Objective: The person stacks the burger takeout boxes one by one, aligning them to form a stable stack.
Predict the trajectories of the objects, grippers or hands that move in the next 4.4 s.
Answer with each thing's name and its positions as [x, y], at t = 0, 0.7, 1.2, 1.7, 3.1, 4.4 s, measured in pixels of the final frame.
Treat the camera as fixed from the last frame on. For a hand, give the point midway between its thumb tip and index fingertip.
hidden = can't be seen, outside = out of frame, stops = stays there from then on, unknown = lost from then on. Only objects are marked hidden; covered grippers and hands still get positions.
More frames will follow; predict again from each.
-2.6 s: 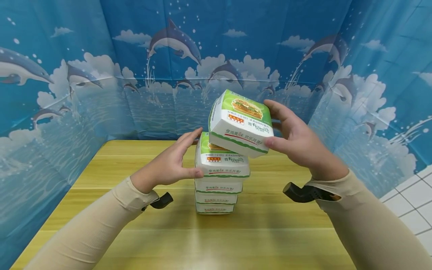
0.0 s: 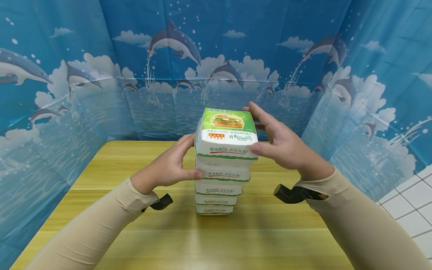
green and white burger box: [227, 134] [224, 131] [225, 131] [225, 132] [224, 126] [223, 123]
left hand: [214, 151] [215, 149] [213, 148] [212, 148] [209, 145] [210, 142]
right hand: [253, 119] [254, 118] [252, 119] [252, 119] [251, 110] [251, 108]

